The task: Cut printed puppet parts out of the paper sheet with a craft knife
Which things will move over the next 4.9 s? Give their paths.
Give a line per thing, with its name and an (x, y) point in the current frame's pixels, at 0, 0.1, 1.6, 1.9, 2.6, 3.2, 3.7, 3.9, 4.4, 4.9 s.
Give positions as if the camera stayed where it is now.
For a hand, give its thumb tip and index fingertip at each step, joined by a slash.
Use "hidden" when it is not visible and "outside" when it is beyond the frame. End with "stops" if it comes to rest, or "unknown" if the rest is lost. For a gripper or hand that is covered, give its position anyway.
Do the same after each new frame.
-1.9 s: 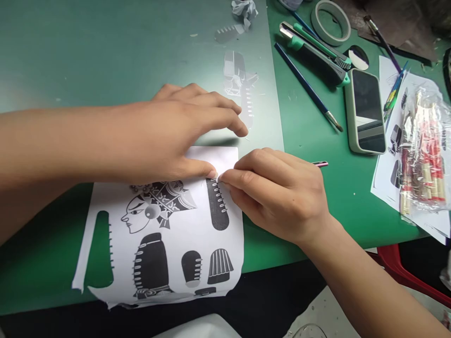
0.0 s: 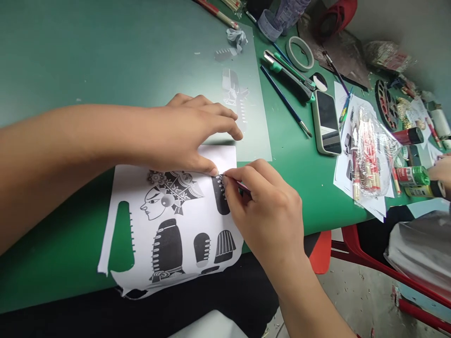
white paper sheet printed with puppet parts: (176, 212) (176, 212) (177, 208) (178, 208) (177, 205) (173, 209) (175, 208) (194, 206) (223, 213) (224, 210)
thin pink-handled craft knife: (247, 190) (246, 190) (261, 169) (262, 170) (270, 177) (259, 188) (271, 178) (287, 181) (267, 178) (265, 174)
left hand: (222, 168)/(238, 142) (222, 168)/(239, 142) (216, 161)/(232, 150) (217, 161)/(233, 151) (219, 168)/(234, 150) (221, 172)/(230, 151) (209, 168)/(198, 155) (217, 163)/(200, 148) (216, 154)/(220, 138) (228, 153)/(227, 140)
right hand: (234, 177)/(228, 185) (236, 177)/(229, 188) (234, 170)/(226, 175) (234, 171)/(226, 174) (249, 170)/(239, 179) (243, 175)/(235, 183) (250, 167)/(249, 176) (271, 165)/(264, 170) (241, 168)/(232, 170) (239, 171)/(230, 168)

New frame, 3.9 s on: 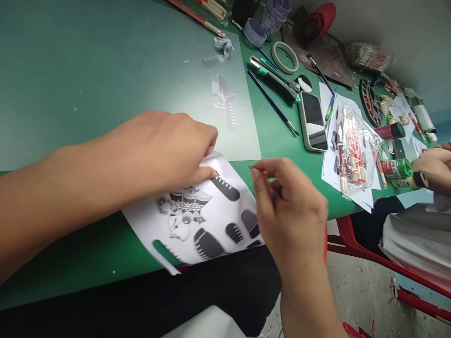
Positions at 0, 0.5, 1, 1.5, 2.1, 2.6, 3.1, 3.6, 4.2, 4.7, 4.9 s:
white paper sheet printed with puppet parts: (192, 212) (219, 218) (220, 215) (220, 215) (220, 214) (220, 214) (204, 218) stops
thin pink-handled craft knife: (275, 185) (257, 182) (256, 179) (256, 183) (258, 183) (256, 180) (254, 193) (254, 193) (255, 196) (256, 196) (256, 190)
left hand: (211, 170)/(194, 156) (209, 162)/(213, 145) (220, 161)/(220, 147) (217, 167)/(219, 147) (217, 167)/(219, 147) (216, 190)/(224, 139) (203, 186)/(223, 145) (210, 181)/(221, 145) stops
right hand: (260, 171)/(254, 175) (234, 174)/(226, 176) (232, 177)/(223, 175) (232, 181)/(224, 173) (235, 174)/(226, 175) (242, 168)/(236, 170) (234, 179)/(224, 180) (231, 182)/(222, 180) (234, 184)/(223, 181) (234, 184)/(225, 181) (244, 180)/(237, 182)

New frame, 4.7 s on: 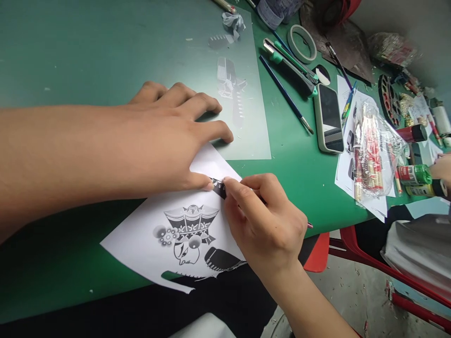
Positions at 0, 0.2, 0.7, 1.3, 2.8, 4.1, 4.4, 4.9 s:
white paper sheet printed with puppet parts: (200, 225) (200, 225) (177, 223) (174, 222) (174, 223) (188, 221) (214, 224) (213, 225)
thin pink-handled craft knife: (264, 204) (264, 197) (259, 224) (263, 179) (262, 177) (280, 214) (258, 199) (256, 196)
left hand: (214, 182)/(224, 139) (211, 182)/(224, 141) (220, 172)/(219, 143) (218, 166)/(220, 144) (220, 185)/(224, 145) (215, 177)/(213, 150) (223, 179)/(209, 142) (222, 174)/(226, 139)
right hand: (239, 187)/(228, 184) (251, 183)/(241, 185) (243, 206)/(232, 205) (233, 183)/(225, 187) (235, 183)/(227, 187) (256, 195)/(250, 201) (245, 181)/(235, 187) (241, 179)/(231, 185)

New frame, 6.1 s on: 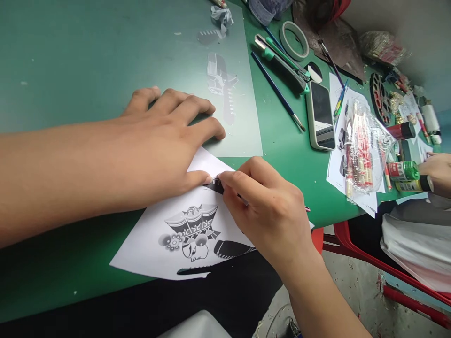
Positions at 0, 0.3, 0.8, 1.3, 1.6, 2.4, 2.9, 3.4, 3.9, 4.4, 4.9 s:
white paper sheet printed with puppet parts: (204, 224) (203, 224) (205, 231) (206, 233) (205, 233) (205, 235) (205, 234) (206, 234) (205, 234) (148, 214) (144, 220)
thin pink-handled craft knife: (259, 194) (260, 187) (259, 196) (255, 195) (256, 196) (262, 190) (263, 190) (265, 189) (263, 184) (250, 223) (253, 193)
left hand: (215, 170)/(212, 139) (211, 171)/(212, 138) (222, 177)/(207, 164) (204, 176)/(194, 161) (206, 174)/(194, 160) (198, 170)/(194, 158) (197, 172)/(194, 158) (197, 172)/(194, 160) (200, 172)/(181, 140) (208, 146)/(192, 153) (208, 166)/(207, 169)
right hand: (237, 182)/(222, 191) (242, 175)/(232, 181) (237, 180)/(226, 183) (229, 186)/(220, 193) (229, 186)/(221, 197) (233, 187)/(222, 192) (234, 187)/(223, 191) (233, 188)/(225, 192) (249, 170)/(236, 174) (237, 205)/(227, 208) (224, 192)/(217, 199)

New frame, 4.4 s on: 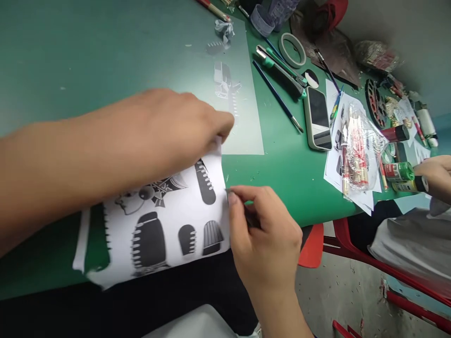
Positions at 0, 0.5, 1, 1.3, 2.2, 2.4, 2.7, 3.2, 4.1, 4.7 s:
white paper sheet printed with puppet parts: (161, 202) (157, 208) (155, 209) (155, 209) (156, 211) (156, 211) (156, 210) (159, 213) (185, 219) (185, 220)
thin pink-handled craft knife: (252, 210) (254, 185) (251, 183) (253, 185) (254, 187) (254, 188) (254, 189) (264, 198) (246, 203) (247, 205)
left hand: (215, 142)/(199, 150) (214, 162)/(212, 164) (215, 171)/(217, 163) (213, 170)/(218, 162) (213, 168)/(219, 161) (213, 167)/(218, 161) (215, 170)/(220, 161) (220, 178)/(222, 155) (208, 170)/(199, 145) (207, 175)/(199, 147)
right hand: (240, 195)/(232, 198) (228, 184)/(222, 190) (226, 184)/(222, 195) (227, 189)/(218, 193) (230, 187)/(221, 195) (229, 188)/(220, 196) (231, 192)/(219, 196) (248, 186)/(242, 195) (236, 190)/(227, 205) (234, 192)/(227, 205)

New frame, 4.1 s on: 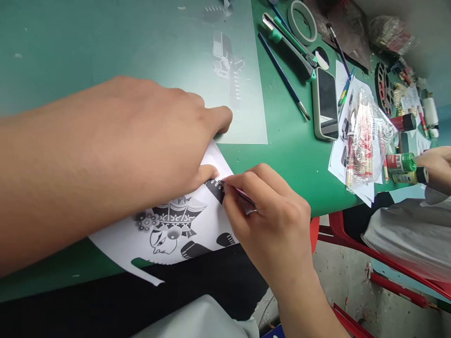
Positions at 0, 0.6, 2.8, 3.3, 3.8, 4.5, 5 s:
white paper sheet printed with puppet parts: (182, 216) (181, 216) hidden hidden (176, 208) (169, 201) (169, 204)
thin pink-handled craft knife: (249, 198) (250, 200) (258, 206) (261, 210) (271, 209) (267, 175) (266, 176)
right hand: (238, 184)/(228, 201) (236, 186)/(228, 201) (246, 195)/(235, 207) (249, 200)/(239, 209) (252, 198)/(244, 205) (240, 174)/(233, 186) (241, 175)/(235, 190)

